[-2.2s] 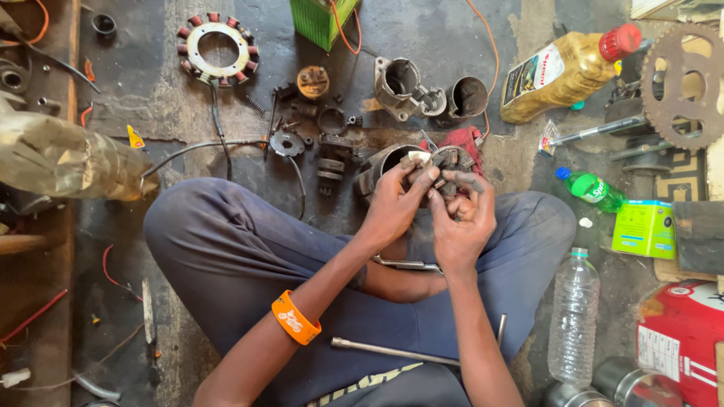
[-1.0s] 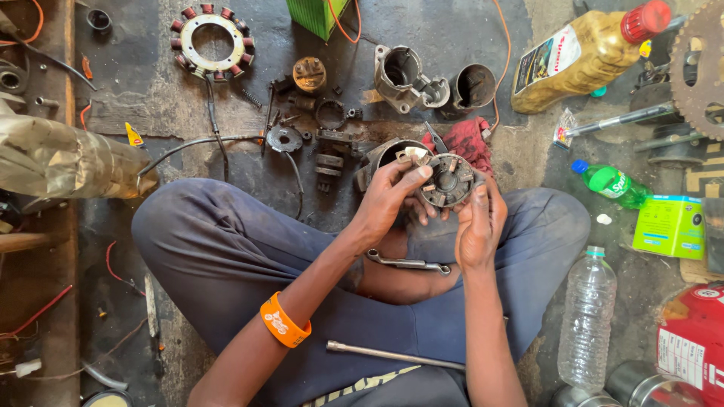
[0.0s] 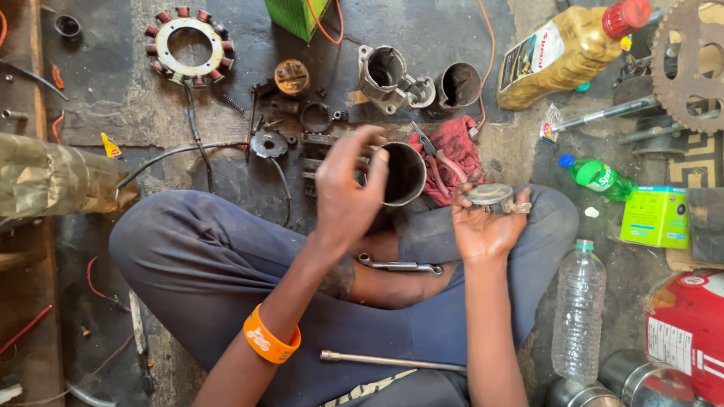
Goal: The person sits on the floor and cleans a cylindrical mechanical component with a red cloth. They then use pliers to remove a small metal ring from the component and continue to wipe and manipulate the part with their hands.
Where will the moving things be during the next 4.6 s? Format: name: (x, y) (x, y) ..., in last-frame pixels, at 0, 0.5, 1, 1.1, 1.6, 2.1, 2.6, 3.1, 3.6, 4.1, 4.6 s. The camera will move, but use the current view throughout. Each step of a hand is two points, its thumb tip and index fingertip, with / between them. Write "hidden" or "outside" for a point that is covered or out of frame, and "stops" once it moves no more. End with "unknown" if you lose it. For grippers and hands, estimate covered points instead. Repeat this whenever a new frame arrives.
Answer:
round metal brush holder plate: (490, 197) (522, 130) (474, 143) (464, 139) (468, 150) (473, 167) stops
red cloth: (451, 156) (451, 156) (451, 156) (451, 156) (447, 162) (395, 258) (362, 346) (415, 314) (396, 286) (392, 285) (406, 290)
long orange wire: (492, 45) (492, 45) (492, 45) (492, 45) (492, 45) (492, 45) (492, 45) (509, 34) (428, 14) outside outside
left hand: (382, 152)/(378, 130) (369, 143)/(368, 125) (366, 143)/(363, 127) (367, 144)/(363, 127) (407, 186)/(410, 166) (453, 245)/(468, 218) (469, 273)/(484, 273) (464, 293)/(484, 289) (454, 288)/(460, 287) (454, 282)/(453, 277) (454, 282)/(452, 274)
right hand: (532, 187)/(489, 176) (500, 144)/(517, 123) (461, 139)/(470, 140) (447, 142)/(461, 144) (538, 107)/(527, 111) (431, 320)/(434, 301) (491, 208)/(481, 195) (530, 154)/(532, 138) (470, 128)/(465, 115) outside (417, 21)/(420, 17)

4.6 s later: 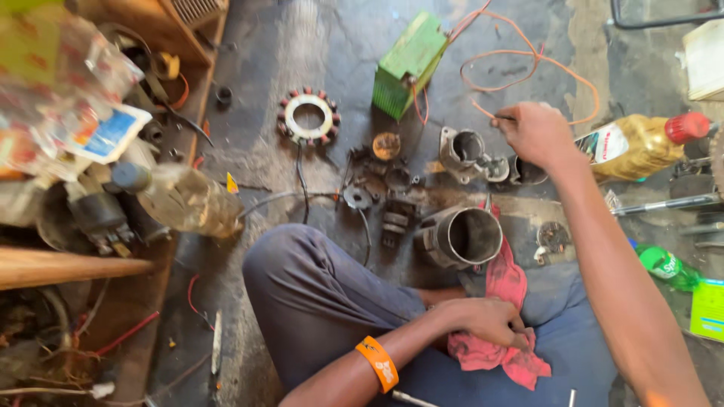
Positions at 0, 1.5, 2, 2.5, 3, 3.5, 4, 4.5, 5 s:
red cloth: (500, 328) (502, 291) (532, 308) (626, 318) (544, 289) (544, 287) (542, 287) (541, 284) (526, 281)
long orange wire: (560, 64) (548, 88) stops
left hand: (522, 348)/(516, 342) (513, 264)/(517, 263) (538, 392)/(567, 392) (487, 276)/(493, 263) (390, 161)/(384, 151) (358, 194)/(348, 165) (362, 196)/(348, 153) (384, 170)/(359, 132) (411, 145)/(380, 111)
right hand: (497, 123)/(497, 120) (585, 294)/(576, 290) (513, 280)/(508, 272) (546, 264)/(543, 256) (544, 250)/(542, 243) (546, 251)/(546, 243) (546, 250)/(547, 242) (545, 247)/(546, 241) (527, 241)/(529, 234)

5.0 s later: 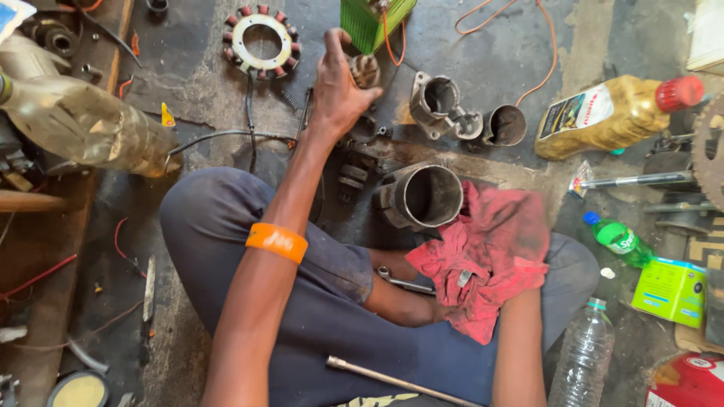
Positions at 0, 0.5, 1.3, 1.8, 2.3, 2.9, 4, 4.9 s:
red cloth: (486, 256) (478, 267) (477, 261) (476, 262) (481, 273) stops
cylindrical metal solenoid with terminals: (362, 74) (422, 124) (414, 139) (437, 139) (494, 169) (494, 175) (512, 188) (514, 198)
left hand: (382, 85)/(346, 34) (412, 72)/(450, 109) (429, 76)/(444, 138) (464, 103)/(461, 103) (519, 212)/(527, 125) (512, 215)/(531, 134) (514, 215)/(532, 157) (505, 207)/(512, 170)
right hand: (495, 214)/(499, 206) (477, 212)/(480, 203) (477, 207)/(481, 199) (470, 213)/(474, 202) (474, 219)/(483, 203) (474, 224)/(485, 203) (479, 224)/(488, 197) (480, 232)/(485, 206)

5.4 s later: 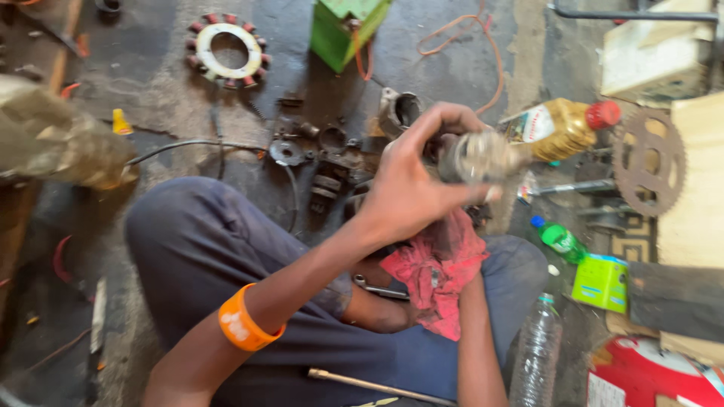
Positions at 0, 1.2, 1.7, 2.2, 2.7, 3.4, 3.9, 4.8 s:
red cloth: (438, 269) (423, 312) stops
cylindrical metal solenoid with terminals: (477, 157) (394, 134) (377, 143) (381, 149) (409, 172) (422, 215) stops
pink-handled needle-nose pliers: hidden (442, 228) (426, 228) (416, 228) (538, 196) (469, 276) (477, 258) (454, 250)
left hand: (486, 195)/(468, 135) (419, 126)/(408, 122) (409, 168)/(390, 131) (412, 169)/(395, 139) (428, 192)/(413, 150) (425, 229)/(431, 190) (431, 234)/(435, 197) (423, 236)/(437, 197)
right hand: (433, 228)/(440, 208) (474, 346)/(459, 336) (418, 217)/(428, 209) (406, 213)/(409, 207) (534, 188)/(531, 180) (454, 310)/(439, 276) (468, 292)/(472, 247) (433, 276)/(451, 241)

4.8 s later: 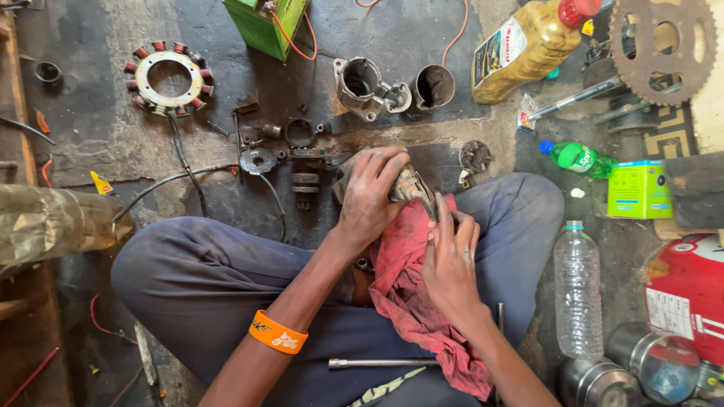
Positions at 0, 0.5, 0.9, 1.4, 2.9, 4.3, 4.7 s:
cylindrical metal solenoid with terminals: (403, 184) (398, 180) (398, 182) (395, 181) (390, 179) (390, 185) (386, 175)
pink-handled needle-nose pliers: (432, 213) (424, 206) (427, 207) (426, 204) (422, 203) (418, 216) (424, 255)
left hand: (410, 199)/(407, 157) (405, 187)/(399, 161) (407, 183)/(401, 162) (407, 184)/(401, 159) (411, 185)/(398, 157) (404, 192)/(395, 166) (405, 178)/(392, 156)
right hand: (432, 236)/(441, 196) (426, 219)/(430, 188) (423, 223)/(431, 191) (422, 223)/(430, 186) (421, 230)/(425, 181) (415, 252)/(423, 203) (427, 271)/(416, 253)

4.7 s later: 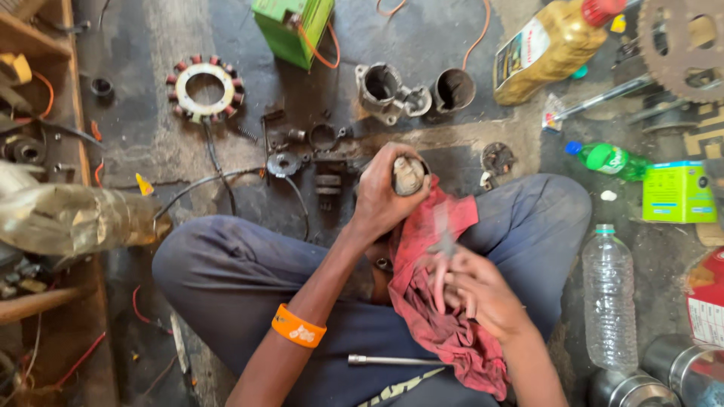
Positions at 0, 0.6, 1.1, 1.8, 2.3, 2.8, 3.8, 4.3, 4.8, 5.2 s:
cylindrical metal solenoid with terminals: (407, 175) (405, 176) (407, 178) (409, 178) (410, 179) (407, 173) (408, 176) (406, 176) (391, 156) (366, 148)
pink-handled needle-nose pliers: (445, 254) (435, 240) (433, 224) (435, 219) (432, 211) (426, 206) (425, 207) (428, 206) (444, 226) (459, 189)
left hand: (427, 177)/(413, 156) (428, 179)/(415, 158) (429, 184)/(417, 160) (431, 185)/(420, 161) (430, 182)/(421, 159) (427, 182)/(419, 157) (423, 180)/(415, 156) (424, 186)/(415, 159) (417, 161)/(402, 142) (346, 112)/(375, 121)
right hand: (451, 271)/(440, 254) (442, 273)/(433, 215) (441, 265)/(428, 201) (443, 244)/(428, 221) (434, 224)/(432, 250) (426, 222)/(428, 246) (417, 221)/(424, 246) (429, 221)/(432, 248) (450, 232)/(422, 231) (460, 182)/(445, 185)

